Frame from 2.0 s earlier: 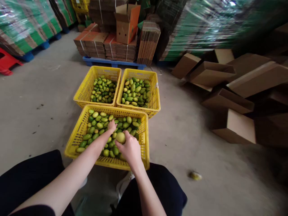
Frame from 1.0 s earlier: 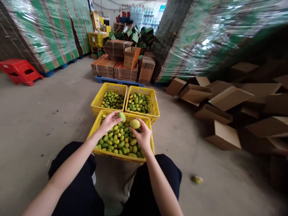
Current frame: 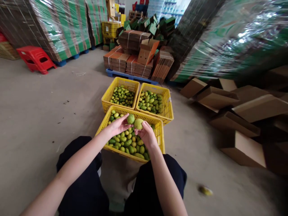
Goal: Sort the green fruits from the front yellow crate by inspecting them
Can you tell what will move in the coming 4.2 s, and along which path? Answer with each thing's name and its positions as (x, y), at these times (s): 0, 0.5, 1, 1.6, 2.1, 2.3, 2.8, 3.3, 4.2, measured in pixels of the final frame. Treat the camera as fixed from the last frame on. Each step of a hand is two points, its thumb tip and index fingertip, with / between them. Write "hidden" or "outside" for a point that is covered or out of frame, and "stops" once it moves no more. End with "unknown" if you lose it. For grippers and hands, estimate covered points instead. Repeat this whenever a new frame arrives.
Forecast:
left hand: (128, 114)/(132, 118) (134, 122)/(135, 113) (133, 120)/(134, 112) (131, 112)/(131, 118) (128, 114)/(133, 117) (135, 117)/(133, 119) (125, 113)/(130, 115) (126, 114)/(128, 115) (129, 115)/(131, 117)
right hand: (142, 121)/(139, 124) (138, 125)/(147, 115) (139, 125)/(144, 118) (141, 123)/(144, 123) (146, 118)/(139, 122) (143, 119)/(141, 124) (141, 120)/(136, 122) (142, 123)/(139, 120) (143, 123)/(142, 123)

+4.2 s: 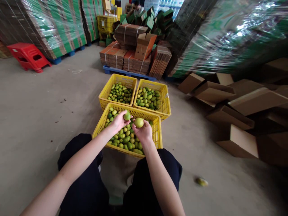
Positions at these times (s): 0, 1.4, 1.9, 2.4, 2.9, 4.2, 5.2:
small green mango: (127, 116) (130, 116) (133, 118) (131, 118) (128, 123) (127, 124) (129, 121)
left hand: (127, 111)/(129, 114) (129, 112)/(132, 116) (136, 122)/(133, 114) (130, 116)/(132, 113) (131, 115)/(131, 118) (130, 116)/(133, 120) (128, 118)/(130, 116)
right hand: (141, 119)/(139, 119) (141, 114)/(137, 117) (140, 121)/(144, 116) (149, 120)/(146, 118) (139, 121)/(141, 122) (142, 118)/(138, 122) (142, 123)/(141, 121)

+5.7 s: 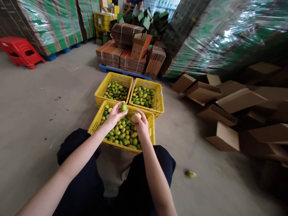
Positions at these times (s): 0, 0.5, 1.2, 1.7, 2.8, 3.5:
small green mango: (124, 107) (127, 112) (122, 112) stops
left hand: (127, 112)/(124, 103) (130, 117)/(129, 108) (121, 107)/(123, 102) (122, 107)/(126, 102) (126, 105)/(128, 108) (121, 107)/(125, 102)
right hand: (135, 115)/(137, 111) (134, 116)/(140, 111) (143, 110)/(141, 109) (144, 110)/(140, 108) (147, 108)/(141, 113) (143, 113)/(140, 109)

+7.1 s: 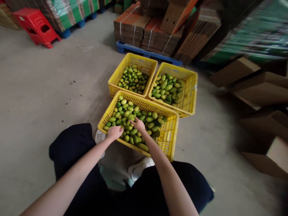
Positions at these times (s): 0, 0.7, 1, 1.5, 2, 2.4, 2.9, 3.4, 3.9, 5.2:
plump light-green mango: hidden (149, 112) (140, 105) (142, 111) (143, 110) (143, 110) (150, 107) (143, 109) (145, 110) (149, 108)
oval light-green mango: hidden hidden (162, 116) (155, 114) (153, 114) (155, 113) (162, 111) (158, 114) (157, 115) (160, 111)
left hand: (122, 129)/(121, 132) (147, 116)/(149, 111) (142, 108)/(142, 103) (145, 117)/(146, 105) (146, 117)/(145, 105) (148, 109)/(145, 106) (155, 118)/(152, 103) (148, 104)/(146, 101) (145, 104)/(147, 100) (150, 115)/(148, 102)
right hand: (129, 121)/(132, 120) (155, 124)/(154, 121) (166, 120)/(167, 107) (152, 117)/(158, 110) (149, 118)/(156, 109) (154, 115)/(156, 107) (155, 117)/(164, 106) (160, 112)/(161, 108) (159, 113)/(160, 109) (156, 116)/(166, 105)

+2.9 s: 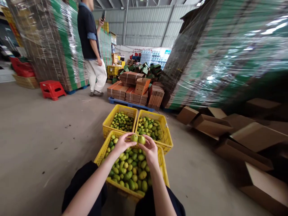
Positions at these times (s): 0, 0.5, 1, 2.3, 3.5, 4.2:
plump light-green mango: (134, 138) (131, 141) (132, 141) (133, 138) (126, 139) (124, 140)
oval light-green mango: (142, 140) (140, 143) (140, 144) (141, 140) (141, 146) (141, 149)
left hand: (138, 145)/(135, 136) (133, 137)/(132, 135) (131, 137)/(132, 134) (134, 142)/(132, 134) (129, 133)/(132, 133) (126, 133)/(128, 132)
right hand: (139, 144)/(143, 137) (141, 141)/(142, 139) (140, 142)/(141, 140) (138, 144)/(143, 136) (146, 139)/(140, 138) (144, 139)/(139, 141)

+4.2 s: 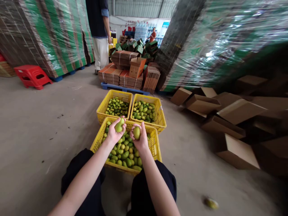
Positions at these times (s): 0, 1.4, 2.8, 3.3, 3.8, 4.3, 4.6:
plump light-green mango: (119, 125) (128, 131) (126, 128) (127, 132) (125, 126) (130, 127) (130, 125)
oval light-green mango: (137, 133) (139, 132) (135, 127) (143, 134) (139, 127) (142, 126) (142, 126)
left hand: (121, 118)/(123, 117) (122, 123)/(126, 120) (121, 121)/(125, 119) (122, 121)/(125, 124) (123, 121)/(124, 120) (127, 120)/(131, 118) (126, 120)/(130, 118)
right hand: (140, 122)/(135, 125) (144, 127)/(142, 125) (139, 124)/(138, 123) (151, 125)/(145, 128) (144, 125)/(141, 121) (145, 123)/(143, 120) (148, 121)/(143, 121)

